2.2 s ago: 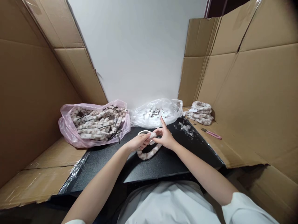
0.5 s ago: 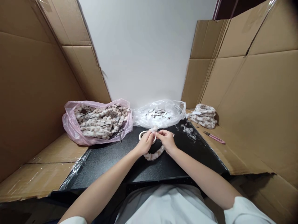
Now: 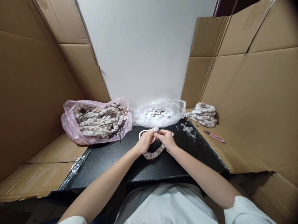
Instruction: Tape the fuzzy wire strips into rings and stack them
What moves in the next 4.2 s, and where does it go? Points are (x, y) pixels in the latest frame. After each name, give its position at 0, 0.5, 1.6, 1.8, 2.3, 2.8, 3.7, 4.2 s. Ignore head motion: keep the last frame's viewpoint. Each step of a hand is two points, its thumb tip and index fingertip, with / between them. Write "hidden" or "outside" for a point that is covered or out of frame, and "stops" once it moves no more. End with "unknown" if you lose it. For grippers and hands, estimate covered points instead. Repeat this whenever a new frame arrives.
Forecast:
fuzzy white and brown wire strip: (154, 155) (154, 146) (167, 144) (166, 145) (164, 142) (159, 141) (158, 146) (165, 141)
left hand: (155, 131)/(153, 139) (156, 127)/(150, 134) (161, 145)/(164, 144) (162, 145)/(166, 144) (162, 141)/(160, 143) (164, 140)/(160, 140) (163, 142)/(161, 145) (163, 141)/(159, 147)
right hand: (153, 133)/(156, 137) (161, 123)/(159, 122) (161, 138)/(162, 138) (160, 137)/(163, 138) (160, 134)/(162, 137) (160, 139)/(161, 140) (165, 147)/(162, 150) (164, 129)/(161, 132)

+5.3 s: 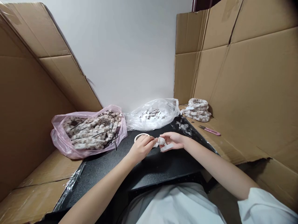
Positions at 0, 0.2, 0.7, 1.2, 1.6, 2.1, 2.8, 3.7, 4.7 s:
fuzzy white and brown wire strip: (160, 142) (161, 143) (161, 146) (160, 144) (158, 143) (157, 142) (151, 145) (153, 143) (154, 144)
left hand: (154, 144)/(158, 142) (155, 146)/(158, 144) (156, 148)/(160, 146) (156, 145)/(158, 144) (155, 142)/(155, 144) (156, 141)/(153, 145) (155, 140)/(150, 141) (155, 142)/(153, 142) (155, 141)/(152, 147)
right hand: (159, 136)/(159, 141) (158, 139)/(157, 145) (153, 141)/(158, 141) (154, 140)/(156, 140) (154, 137)/(156, 139) (151, 139)/(156, 141) (154, 143)/(155, 145) (161, 140)/(156, 140) (156, 143)/(156, 146)

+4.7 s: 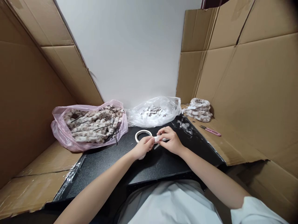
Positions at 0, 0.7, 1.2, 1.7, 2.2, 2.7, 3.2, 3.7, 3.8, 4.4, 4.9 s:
right hand: (157, 140)/(157, 143) (157, 142)/(158, 145) (156, 148)/(156, 147) (160, 134)/(158, 138) (156, 145)/(157, 140) (161, 139)/(161, 132) (162, 130)/(166, 131) (156, 142)/(157, 145) (155, 143)/(157, 145) (155, 143)/(161, 146) (155, 144)/(160, 147)

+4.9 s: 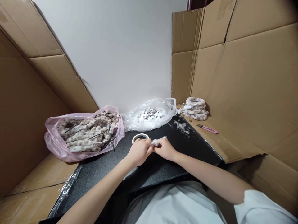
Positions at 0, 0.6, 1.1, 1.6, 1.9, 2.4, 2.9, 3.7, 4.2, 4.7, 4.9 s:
fuzzy white and brown wire strip: (155, 143) (154, 140) (150, 142) (154, 141) (154, 141) (150, 142) (149, 142) (148, 143) (149, 142) (149, 141) (149, 144)
left hand: (152, 145)/(150, 150) (151, 142)/(152, 144) (150, 139)/(150, 143) (154, 143)/(155, 142) (153, 142)/(154, 140) (150, 140)/(152, 139) (147, 137)/(150, 136) (149, 140)/(149, 138) (153, 145)/(152, 143) (150, 141)/(149, 141) (148, 141)/(149, 141)
right hand: (152, 148)/(157, 151) (156, 145)/(154, 139) (157, 141)/(156, 137) (155, 144)/(153, 139) (155, 149)/(155, 138) (158, 140)/(158, 135) (154, 136)/(159, 127) (150, 142)/(155, 135) (151, 144)/(154, 140) (151, 142)/(153, 140) (155, 136)/(154, 132)

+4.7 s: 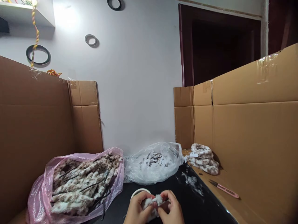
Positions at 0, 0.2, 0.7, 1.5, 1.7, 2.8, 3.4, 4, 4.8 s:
fuzzy white and brown wire strip: (154, 203) (154, 208) (158, 210) (162, 215) (160, 215) (158, 218) (156, 218) (153, 218) (152, 218)
left hand: (156, 202)/(155, 203) (154, 203)/(154, 202) (153, 206)/(158, 204) (155, 208)/(159, 206) (156, 206)/(159, 204) (157, 203)/(154, 200) (157, 202)/(153, 203) (155, 201)/(153, 196) (155, 202)/(155, 198)
right hand: (156, 205)/(159, 201) (162, 195)/(161, 187) (152, 193)/(158, 201) (155, 196)/(156, 196) (156, 198)/(156, 199) (154, 195)/(154, 196) (155, 197)/(157, 197) (157, 204)/(155, 203) (153, 201)/(156, 198)

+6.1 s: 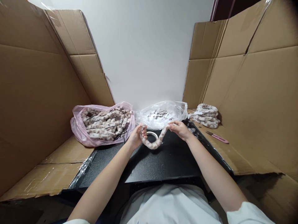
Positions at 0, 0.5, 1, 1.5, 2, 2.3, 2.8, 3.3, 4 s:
fuzzy white and brown wire strip: (154, 146) (163, 148) (170, 145) (157, 141) (157, 142) (160, 144) (159, 142) (155, 141) (156, 141)
left hand: (143, 123)/(146, 128) (151, 129)/(150, 130) (147, 155)/(148, 153) (153, 136)/(150, 138) (155, 136)/(155, 139) (156, 137)/(155, 138) (157, 137)/(155, 138) (157, 138)/(155, 137) (157, 138)/(156, 136)
right hand: (169, 127)/(168, 125) (173, 118)/(173, 118) (188, 114)/(186, 116) (160, 134)/(165, 139) (158, 139)/(165, 142) (159, 137)/(162, 140) (158, 137)/(162, 139) (157, 135)/(157, 135) (157, 137)/(158, 135)

